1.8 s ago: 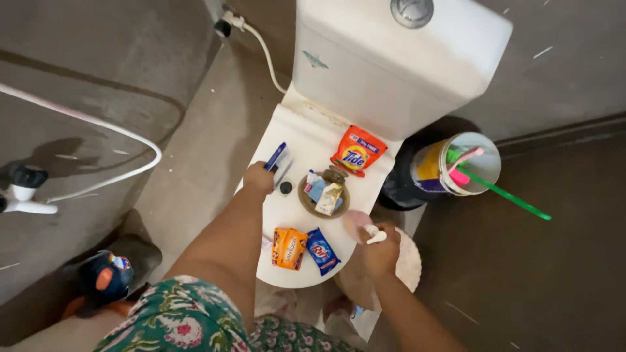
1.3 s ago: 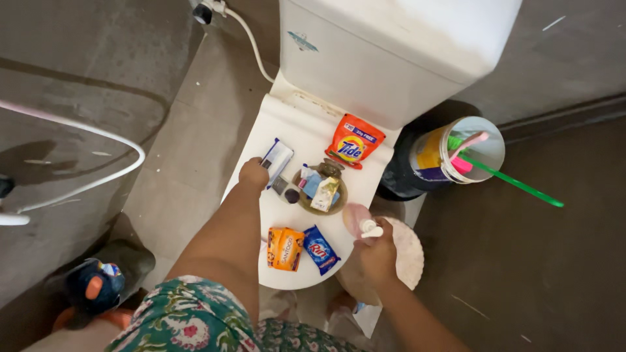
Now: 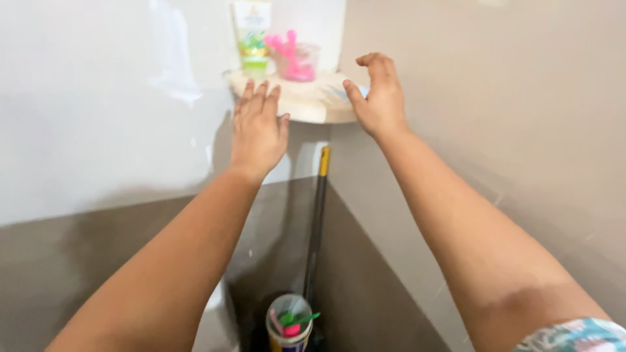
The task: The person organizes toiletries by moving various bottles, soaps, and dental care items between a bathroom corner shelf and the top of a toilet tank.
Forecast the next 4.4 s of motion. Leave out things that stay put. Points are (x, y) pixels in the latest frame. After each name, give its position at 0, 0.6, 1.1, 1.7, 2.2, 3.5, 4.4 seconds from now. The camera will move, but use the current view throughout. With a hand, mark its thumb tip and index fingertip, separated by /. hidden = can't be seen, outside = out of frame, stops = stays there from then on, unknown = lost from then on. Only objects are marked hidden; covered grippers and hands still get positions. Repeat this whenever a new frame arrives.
green and white face wash tube: (252, 35) (252, 35) (252, 35) (252, 35) (252, 35) (230, 21) (41, 278)
left hand: (284, 116)/(280, 88) (319, 57)/(273, 32) (315, 74)/(281, 44) (307, 72)/(285, 48) (297, 66)/(285, 48) (236, 55)/(217, 43) (49, 301)/(29, 278)
right hand: (348, 84)/(360, 62) (337, 78)/(357, 51) (330, 71)/(341, 40) (321, 67)/(324, 42) (292, 63)/(311, 38) (280, 67)/(304, 40) unknown

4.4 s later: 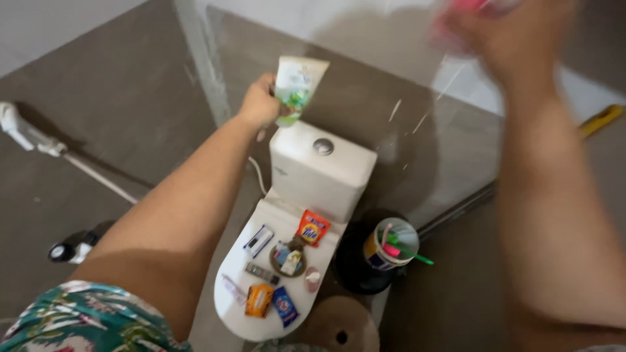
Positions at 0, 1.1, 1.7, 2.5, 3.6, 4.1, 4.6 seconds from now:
green and white face wash tube: (296, 89) (248, 228) (252, 246) (251, 244) hidden hidden hidden
left hand: (293, 112)/(290, 84) (248, 235)/(243, 228) (251, 251)/(248, 244) (228, 256)/(230, 234) outside unknown

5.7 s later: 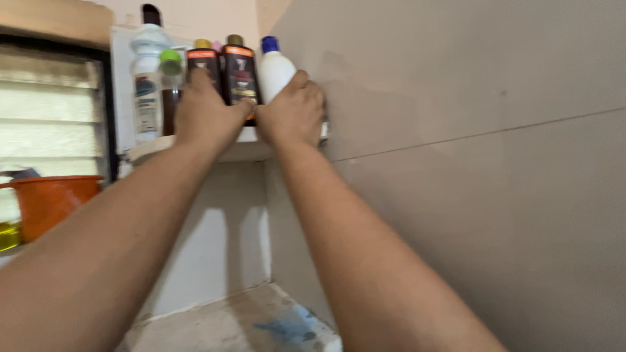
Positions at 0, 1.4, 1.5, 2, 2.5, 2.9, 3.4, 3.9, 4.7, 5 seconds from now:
dark brown bottle with gold cap: (240, 78) (216, 51) (207, 57) (110, 194) outside outside outside outside outside outside
white bottle with blue cap: (277, 73) (290, 62) (290, 66) (149, 160) outside outside outside outside outside outside
left hand: (249, 102)/(207, 73) (240, 77)/(209, 70) (227, 75)/(200, 67) (142, 214)/(81, 169) outside outside outside outside outside outside
right hand: (256, 104)/(299, 80) (263, 81)/(318, 48) (262, 87)/(323, 51) unknown

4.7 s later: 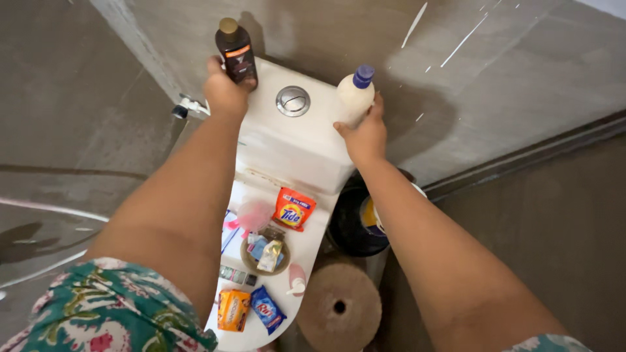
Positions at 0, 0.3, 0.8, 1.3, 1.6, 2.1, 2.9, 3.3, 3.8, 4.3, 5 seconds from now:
dark brown bottle with gold cap: (237, 55) (287, 123) stops
white bottle with blue cap: (354, 98) (371, 93) stops
left hand: (252, 83)/(217, 57) (235, 84)/(184, 52) outside unknown
right hand: (338, 124)/(383, 92) (343, 133)/(356, 120) outside unknown

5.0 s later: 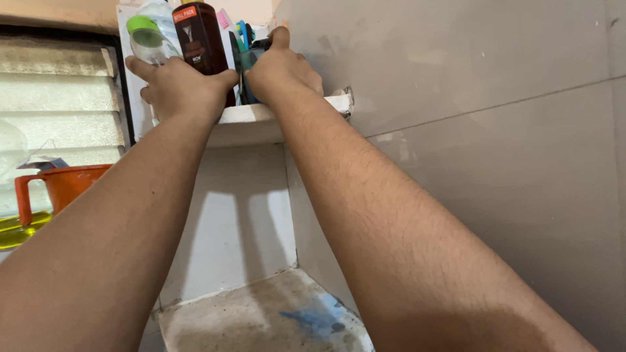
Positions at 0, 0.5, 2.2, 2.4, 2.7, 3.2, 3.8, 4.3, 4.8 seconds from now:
clear bottle with green cap: (151, 49) (65, 36) outside outside outside outside hidden hidden outside
dark brown bottle with gold cap: (202, 47) (129, 44) outside outside outside outside outside outside outside
holder cup with toothbrushes: (255, 68) (254, 65) (220, 24) (146, 93) (12, 219) outside outside outside outside
left hand: (233, 80)/(194, 78) (156, 80)/(105, 77) outside outside outside outside unknown
right hand: (252, 75)/(283, 33) (243, 59)/(279, 38) (203, 46)/outside unknown

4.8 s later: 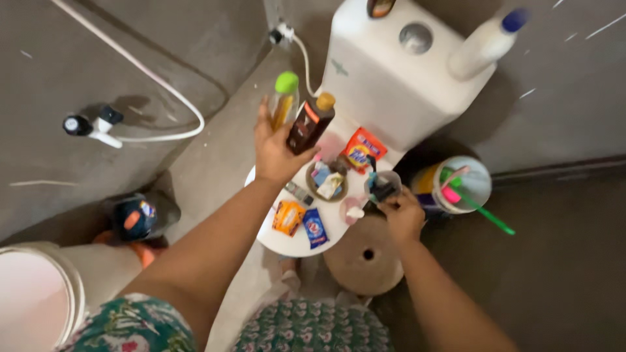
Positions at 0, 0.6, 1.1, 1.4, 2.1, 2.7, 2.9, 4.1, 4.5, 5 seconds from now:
clear bottle with green cap: (284, 102) (291, 107) (291, 107) (299, 117) (253, 148) (244, 163) (235, 169) (247, 202) hidden hidden
dark brown bottle with gold cap: (311, 123) (312, 126) (308, 127) (308, 137) (306, 124) (302, 132) (295, 132) (298, 131) (298, 131) hidden
holder cup with toothbrushes: (382, 186) (354, 192) (357, 187) (357, 187) (357, 187) (357, 187) (357, 187) (357, 187) (357, 187) hidden
left hand: (316, 150)/(297, 124) (315, 152)/(299, 126) (313, 153)/(297, 127) (313, 163)/(302, 137) (251, 165)/(213, 147) (243, 167)/(231, 150) (235, 177)/(217, 156) (228, 215)/(208, 195) (269, 61)/(271, 7) unknown
right hand: (381, 206)/(389, 200) (359, 209)/(363, 204) (369, 197)/(373, 194) (336, 133)/(344, 119) (323, 126)/(317, 120) (315, 141)/(308, 130) (307, 141)/(305, 128) (301, 144)/(301, 115) (358, 45)/outside unknown

